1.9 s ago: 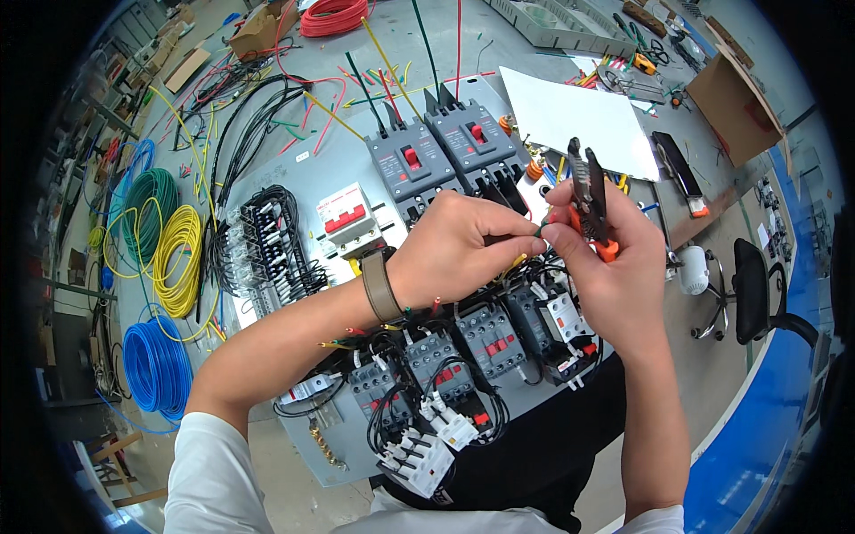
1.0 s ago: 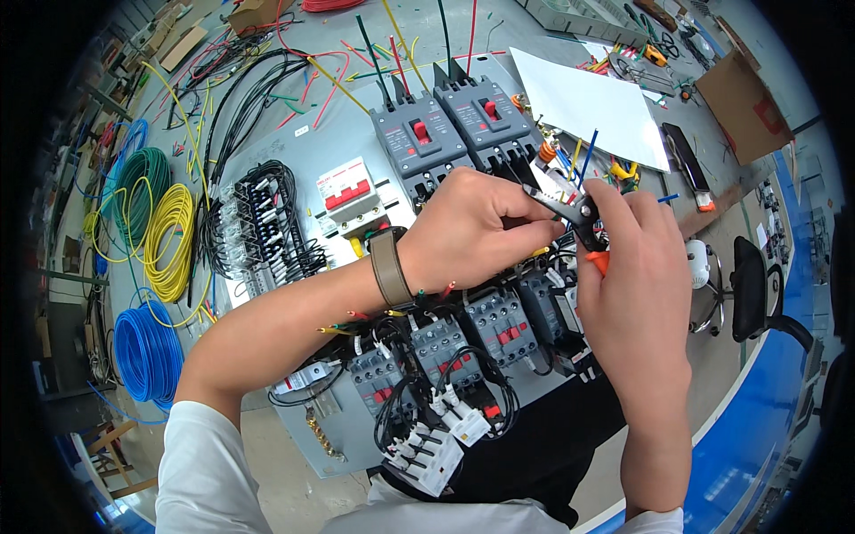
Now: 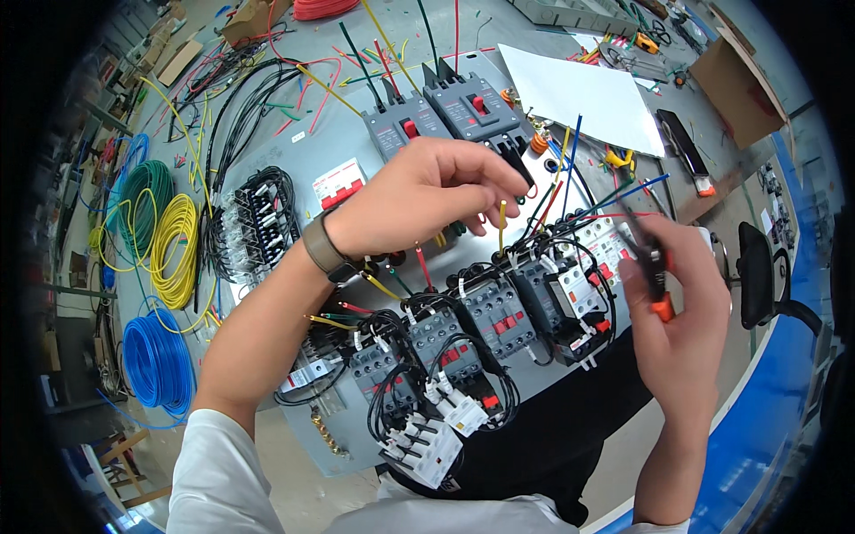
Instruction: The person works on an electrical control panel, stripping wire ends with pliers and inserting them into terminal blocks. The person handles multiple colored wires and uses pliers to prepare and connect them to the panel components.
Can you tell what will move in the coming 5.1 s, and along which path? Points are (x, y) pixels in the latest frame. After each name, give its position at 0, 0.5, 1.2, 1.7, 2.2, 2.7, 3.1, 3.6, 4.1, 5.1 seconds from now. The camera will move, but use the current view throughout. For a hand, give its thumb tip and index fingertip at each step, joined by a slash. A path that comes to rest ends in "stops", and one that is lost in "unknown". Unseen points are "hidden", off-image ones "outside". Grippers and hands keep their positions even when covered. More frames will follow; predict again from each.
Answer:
orange-handled wire stripper: (651, 260) (575, 238) (568, 220) (564, 212) (563, 212) (563, 211) (563, 212) (599, 199) (644, 263) (585, 216)
short yellow wire: (502, 224) (522, 232) (521, 210) (521, 205) (520, 204) (521, 201) (521, 200) (519, 215) (511, 226) (511, 226)
short green wire: (538, 210) (538, 210) (538, 210) (538, 210) (538, 210) (538, 210) (538, 210) (538, 210) (536, 216) (545, 192)
left hand: (504, 200)/(522, 197) (515, 227)/(530, 235) (523, 212)/(536, 220) (520, 206)/(534, 218) (519, 205)/(534, 218) (517, 204)/(531, 217) (517, 203)/(532, 218) (520, 207)/(537, 217) (529, 205)/(543, 188) (537, 204)/(548, 200)
right hand: (632, 273)/(641, 225) (576, 269)/(582, 220) (585, 249)/(581, 202) (583, 242)/(577, 194) (581, 240)/(577, 195) (581, 239)/(578, 194) (582, 242)/(576, 194) (586, 203)/(598, 167) (626, 261)/(635, 221) (598, 248)/(596, 199)

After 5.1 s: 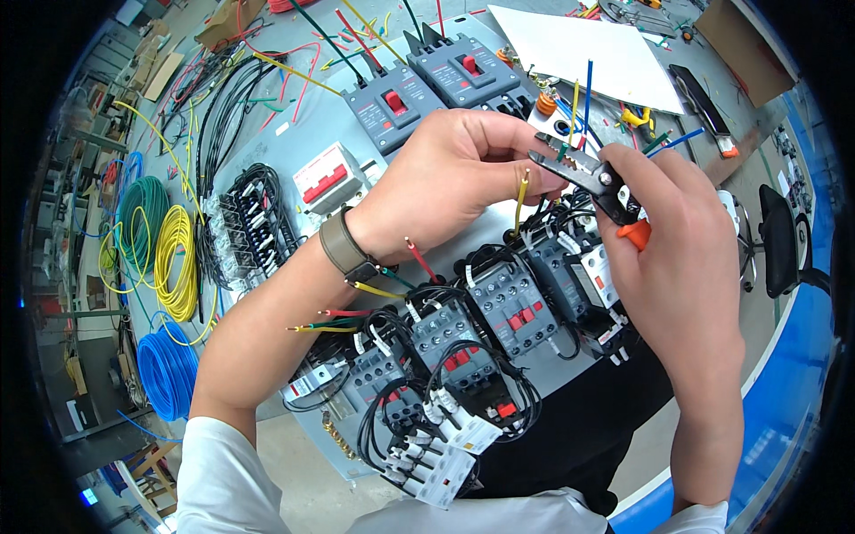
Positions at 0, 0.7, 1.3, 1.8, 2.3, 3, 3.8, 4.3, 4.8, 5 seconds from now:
orange-handled wire stripper: (607, 184) (604, 179) (600, 172) (706, 214) (620, 182) (617, 177) (747, 124) (703, 190) (631, 140) (644, 153)
short green wire: (558, 159) (561, 155) (555, 154) (538, 191) stops
short red wire: (565, 177) (565, 177) (565, 177) (565, 177) (577, 158) (581, 152) (564, 191) (548, 181) stops
left hand: (550, 173)/(562, 168) (553, 173)/(564, 169) (552, 172)/(561, 169) (536, 130)/(563, 142) (571, 174)/(582, 172) (572, 172)/(586, 166) (564, 167)/(575, 172) (504, 143)/(526, 140) (296, 242)/(319, 228) (308, 331)/(326, 304)
right hand: (624, 221)/(619, 163) (623, 213)/(618, 161) (631, 203)/(616, 150) (669, 212)/(679, 158) (632, 214)/(640, 162) (632, 215)/(639, 160) (704, 119)/(710, 83) (697, 207)/(710, 179) (635, 158)/(641, 129) (692, 188)/(690, 171)

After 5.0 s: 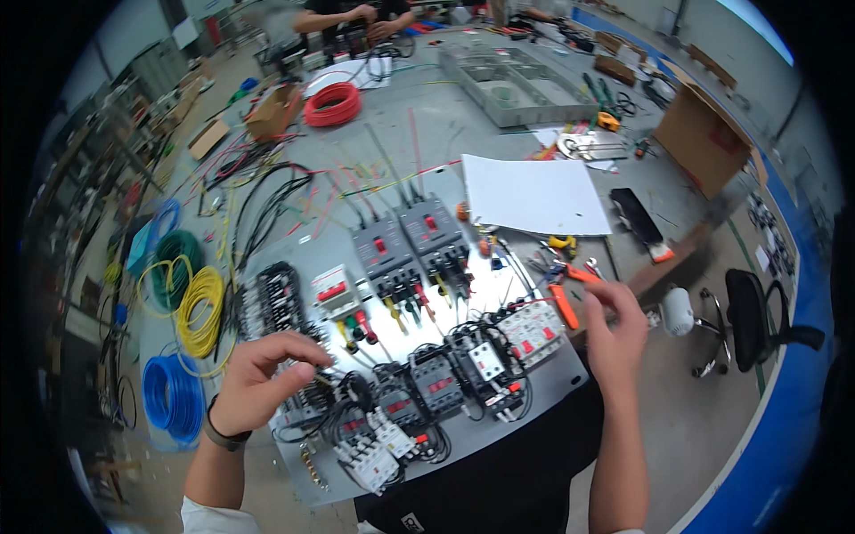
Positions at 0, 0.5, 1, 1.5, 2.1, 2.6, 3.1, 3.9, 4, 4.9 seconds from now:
short yellow wire: hidden hidden hidden (325, 380) (337, 370) (319, 379) (304, 384) (315, 376) (322, 374) (332, 381)
white paper sheet: (533, 195) (533, 195) (533, 195) (533, 195) (533, 195) (533, 195) (533, 195) (539, 180) (539, 181) (447, 183)
left hand: (310, 370)/(322, 359) (291, 425)/(293, 412) (299, 394)/(297, 384) (341, 390)/(340, 377) (342, 387)/(340, 384) (332, 386)/(331, 384) (325, 392)/(322, 386) (327, 390)/(326, 381) (331, 389)/(330, 379) (335, 388)/(326, 383)
right hand: (585, 299)/(587, 286) (470, 353)/(484, 332) (477, 341)/(473, 320) (485, 310)/(488, 306) (436, 346)/(423, 317) (706, 263)/(696, 246) (593, 261)/(592, 252) (583, 213)/(578, 210) (584, 227)/(580, 230) (527, 209)/(527, 189)

